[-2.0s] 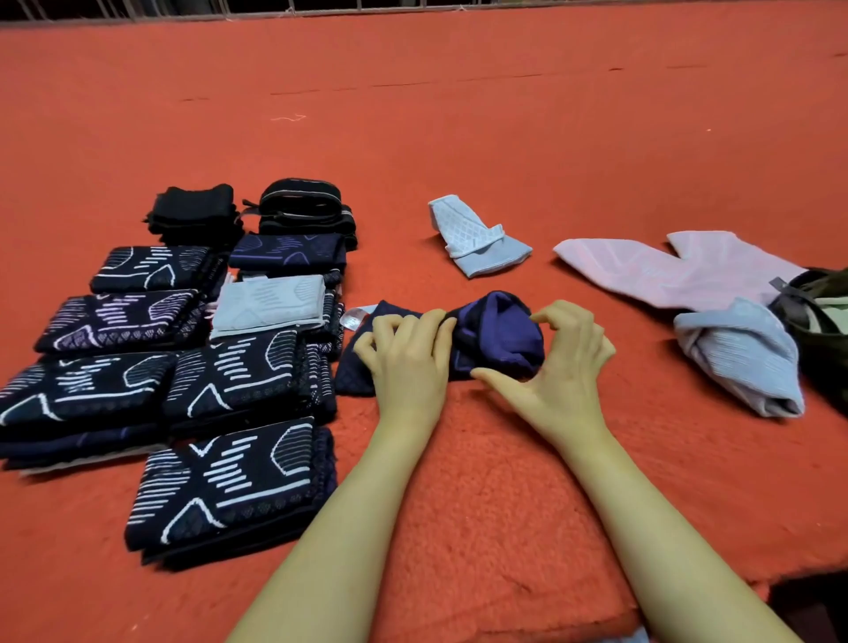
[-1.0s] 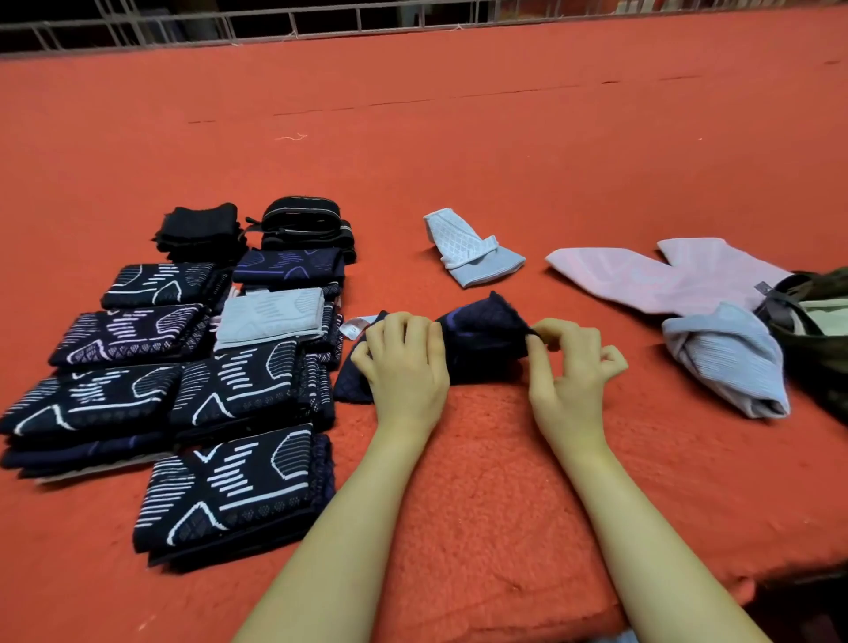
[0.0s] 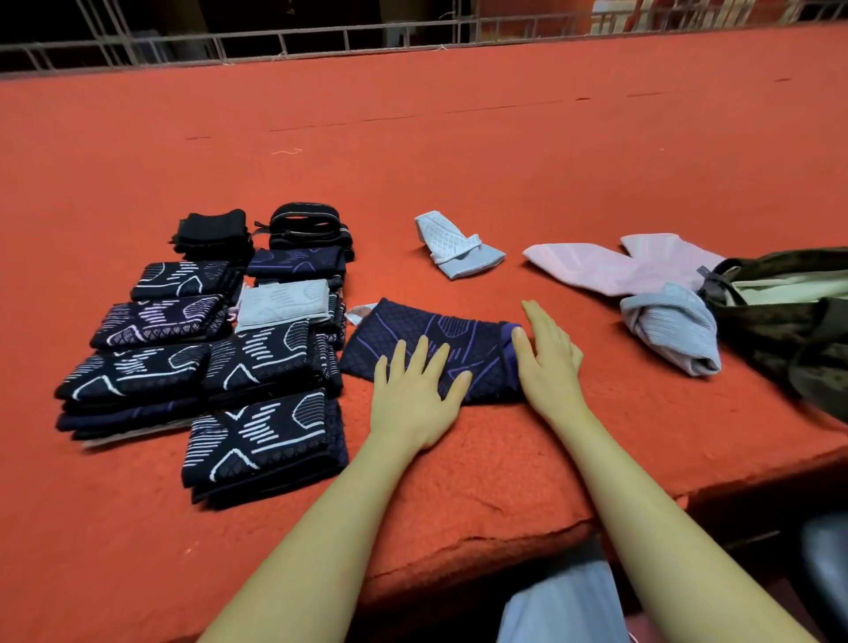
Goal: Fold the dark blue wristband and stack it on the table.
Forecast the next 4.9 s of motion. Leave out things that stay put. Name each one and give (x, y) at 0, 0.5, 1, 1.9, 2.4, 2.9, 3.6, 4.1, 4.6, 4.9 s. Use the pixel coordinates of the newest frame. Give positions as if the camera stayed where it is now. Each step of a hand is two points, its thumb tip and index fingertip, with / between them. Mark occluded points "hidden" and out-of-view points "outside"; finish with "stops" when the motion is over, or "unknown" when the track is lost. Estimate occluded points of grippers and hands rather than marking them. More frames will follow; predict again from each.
dark blue patterned wristband: (435, 353) (436, 354) (439, 356) (465, 336) (458, 337) (463, 331) (460, 356) (439, 358) (438, 358) (445, 355)
left hand: (463, 372)/(444, 339) (465, 355)/(474, 331) (467, 363)/(461, 333) (440, 322)/(432, 291) (490, 332)/(469, 302) (435, 333)/(406, 306) (430, 389)/(416, 350) (411, 388)/(398, 362) (403, 399)/(387, 361) (421, 350)/(411, 322)
right hand: (517, 328)/(520, 301) (518, 340)/(514, 340) (529, 326)/(513, 319) (533, 294)/(529, 286) (527, 317)/(542, 320) (528, 321)/(537, 323) (524, 326)/(530, 319) (442, 376)/(455, 364) (451, 362)/(453, 328) (460, 362)/(450, 342)

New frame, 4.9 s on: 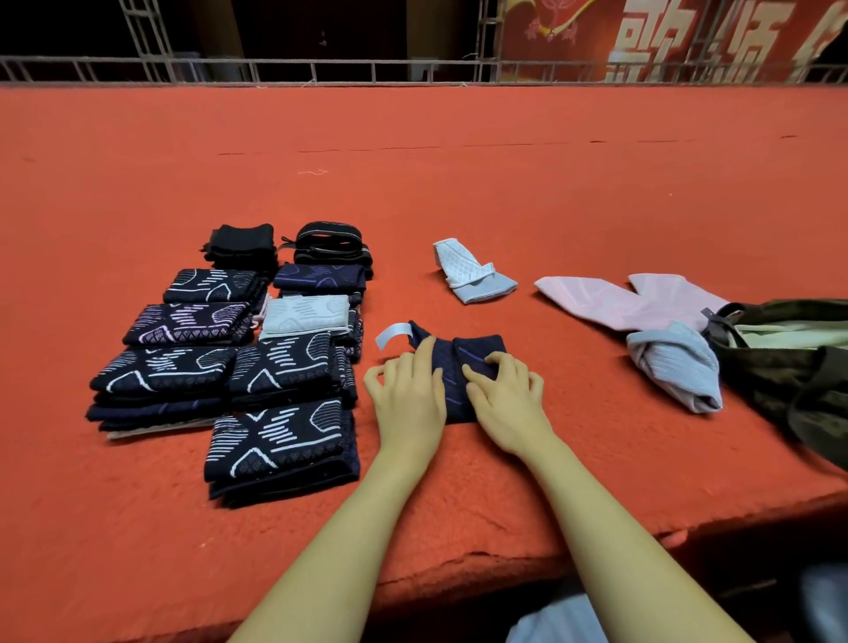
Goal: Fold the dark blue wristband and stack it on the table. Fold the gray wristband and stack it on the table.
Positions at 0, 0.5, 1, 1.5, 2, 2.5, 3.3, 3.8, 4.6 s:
dark blue patterned wristband: (456, 375) (484, 369) (482, 378) (468, 373) (345, 366) (291, 417) (300, 416) (270, 425) (270, 425)
gray patterned wristband: (677, 366) (677, 366) (677, 366) (677, 366) (677, 366) (677, 366) (677, 366) (677, 366) (649, 354)
left hand: (434, 368)/(426, 341) (488, 381)/(486, 344) (483, 367)/(496, 340) (455, 345)/(467, 314) (318, 358)/(322, 333) (251, 454)/(247, 442) (271, 446)/(261, 414) (467, 403)/(459, 389) (628, 352)/(628, 344)
right hand: (470, 383)/(461, 363) (514, 360)/(518, 367) (506, 375)/(516, 376) (478, 360)/(475, 356) (361, 352)/(358, 340) (282, 444)/(296, 392) (320, 403)/(329, 367) (521, 381)/(513, 370) (654, 358)/(658, 359)

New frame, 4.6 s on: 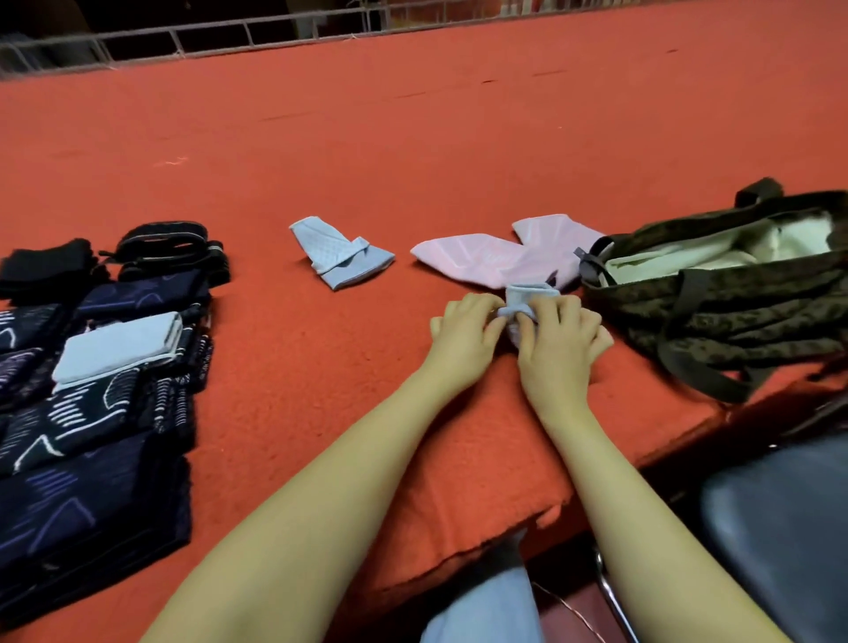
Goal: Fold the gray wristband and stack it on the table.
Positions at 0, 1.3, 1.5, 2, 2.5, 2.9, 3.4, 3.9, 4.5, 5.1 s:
gray patterned wristband: (525, 310) (330, 387) (322, 384) (328, 381) (325, 375) (323, 370) (307, 370) (310, 377) (318, 392) (344, 374)
left hand: (500, 314)/(502, 304) (317, 385)/(317, 368) (310, 369)/(310, 347) (340, 406)/(321, 353) (321, 384)/(315, 352) (290, 369)/(291, 350) (286, 384)/(289, 367) (299, 384)/(308, 349) (309, 393)/(305, 384) (316, 390)/(322, 384)
right hand: (524, 316)/(532, 315) (360, 363)/(341, 365) (329, 389)/(330, 366) (335, 369)/(359, 365) (334, 382)/(352, 366) (333, 360)/(362, 356) (308, 386)/(332, 362) (316, 370)/(343, 369) (332, 371)/(331, 361) (370, 326)/(377, 343)

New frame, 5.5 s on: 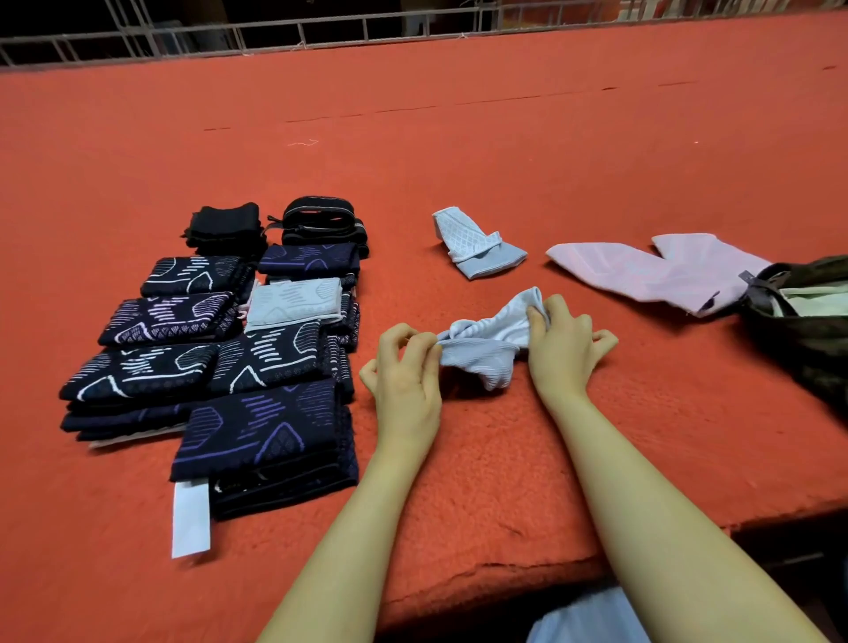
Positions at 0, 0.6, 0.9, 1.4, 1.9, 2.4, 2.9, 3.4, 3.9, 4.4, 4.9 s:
gray patterned wristband: (486, 345) (486, 338) (478, 341) (474, 345) (489, 343) (488, 356) (496, 350) (501, 345) (498, 376) (492, 380) (469, 354)
left hand: (434, 346)/(440, 341) (453, 359)/(456, 331) (474, 367)/(479, 359) (471, 359)/(468, 356) (435, 344)/(438, 345) (478, 377)/(472, 380) (469, 366)/(471, 363) (446, 359)/(446, 360) (492, 348)/(482, 341) (475, 322)/(471, 336) (400, 309)/(391, 322)
right hand: (540, 306)/(544, 316) (518, 324)/(514, 314) (502, 334)/(497, 320) (509, 319)/(513, 329) (545, 315)/(547, 330) (498, 358)/(493, 339) (524, 332)/(535, 349) (535, 319)/(542, 323) (516, 355)/(527, 358) (512, 360)/(518, 364) (531, 352)/(534, 355)

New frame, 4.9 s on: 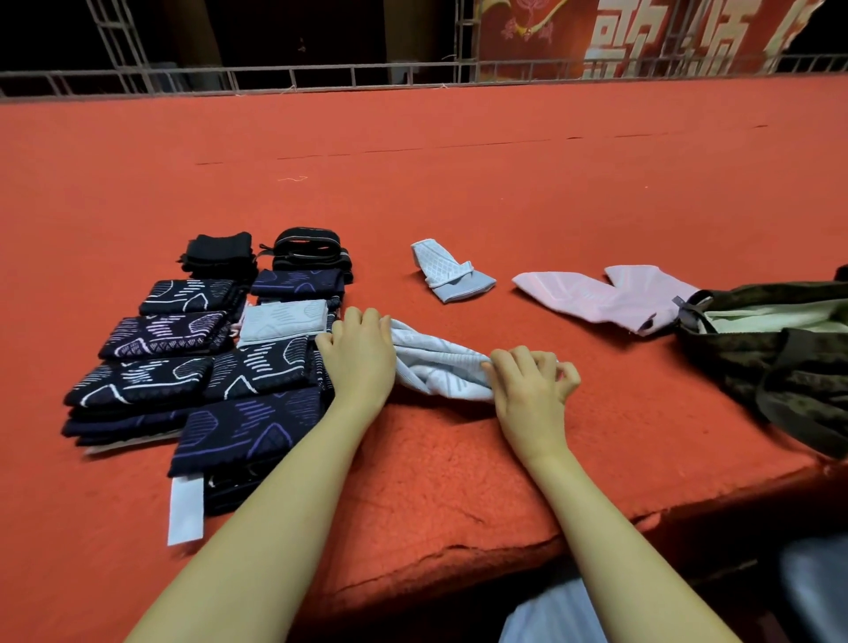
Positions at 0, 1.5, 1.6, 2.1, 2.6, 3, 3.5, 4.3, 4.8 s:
gray patterned wristband: (441, 366) (480, 354) (479, 353) (479, 354) (484, 354) (471, 351) (468, 373) (463, 372) (468, 380)
left hand: (380, 327)/(372, 339) (442, 353)/(446, 346) (440, 352)/(444, 340) (437, 347)/(425, 348) (425, 334)/(420, 336) (402, 362)/(392, 362) (396, 356)/(385, 336) (383, 342)/(393, 350) (404, 389)/(389, 378)
right hand: (494, 363)/(497, 366) (474, 358)/(462, 330) (474, 359)/(462, 330) (472, 360)/(464, 329) (464, 360)/(464, 328) (479, 353)/(474, 332) (490, 350)/(481, 351) (485, 331)/(479, 339) (453, 371)/(447, 363)

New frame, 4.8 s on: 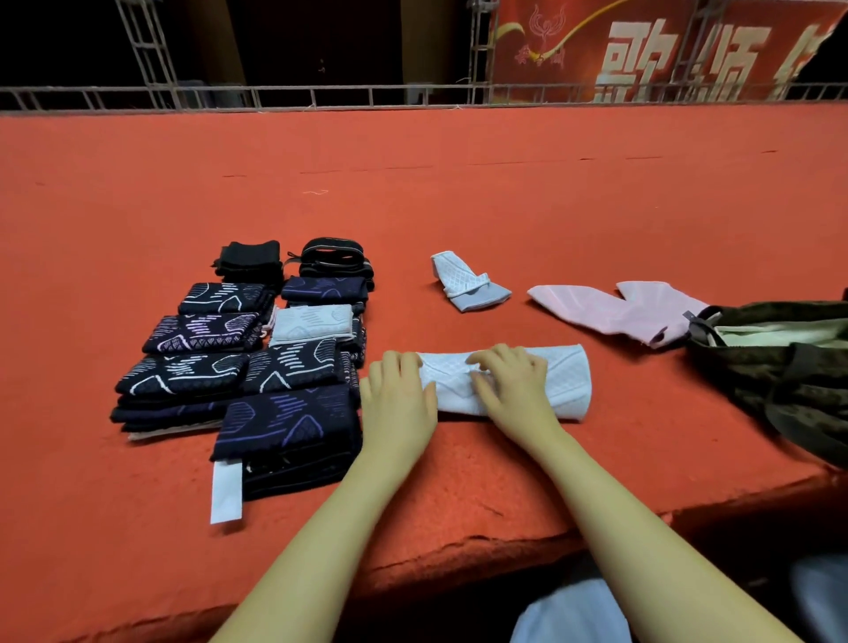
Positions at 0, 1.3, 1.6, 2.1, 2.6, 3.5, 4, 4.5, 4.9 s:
gray patterned wristband: (488, 382) (488, 391) (484, 391) (490, 392) (469, 381) (463, 379) (443, 378) stops
left hand: (427, 389)/(413, 378) (464, 408)/(445, 376) (449, 394)/(429, 368) (440, 367)/(436, 361) (501, 387)/(496, 356) (497, 391)/(507, 357) (426, 402)/(403, 379) (418, 406)/(401, 386) (405, 397)/(406, 373)
right hand: (474, 373)/(467, 366) (491, 395)/(494, 363) (534, 370)/(543, 361) (552, 384)/(569, 379) (533, 379)/(561, 376) (535, 392)/(520, 357) (457, 396)/(446, 368) (459, 392)/(443, 359) (457, 401)/(441, 367)

